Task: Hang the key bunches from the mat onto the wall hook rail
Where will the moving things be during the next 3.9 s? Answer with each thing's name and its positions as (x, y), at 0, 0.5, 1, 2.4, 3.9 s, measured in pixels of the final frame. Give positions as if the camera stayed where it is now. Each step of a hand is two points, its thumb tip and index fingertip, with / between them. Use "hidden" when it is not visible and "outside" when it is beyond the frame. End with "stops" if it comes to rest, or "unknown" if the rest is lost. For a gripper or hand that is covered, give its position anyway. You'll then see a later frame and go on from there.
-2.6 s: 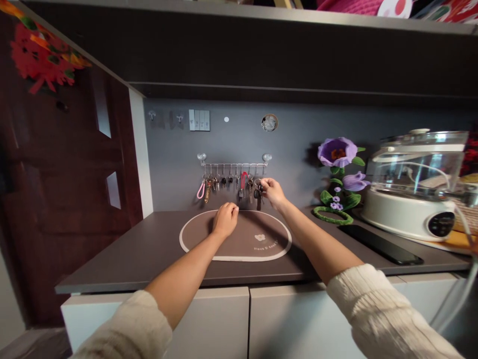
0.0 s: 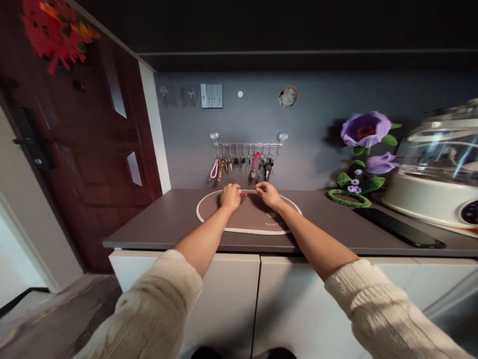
small key bunch with reddish tag: (243, 195) (249, 194) (250, 196) (252, 189) (279, 163)
left hand: (238, 190)/(241, 189) (246, 195)/(247, 196) (245, 196)/(245, 197) (248, 182)/(249, 184) (252, 191)/(252, 196)
right hand: (257, 189)/(255, 188) (256, 196)/(255, 196) (256, 196)/(254, 196) (253, 183)/(254, 185) (280, 156)/(280, 155)

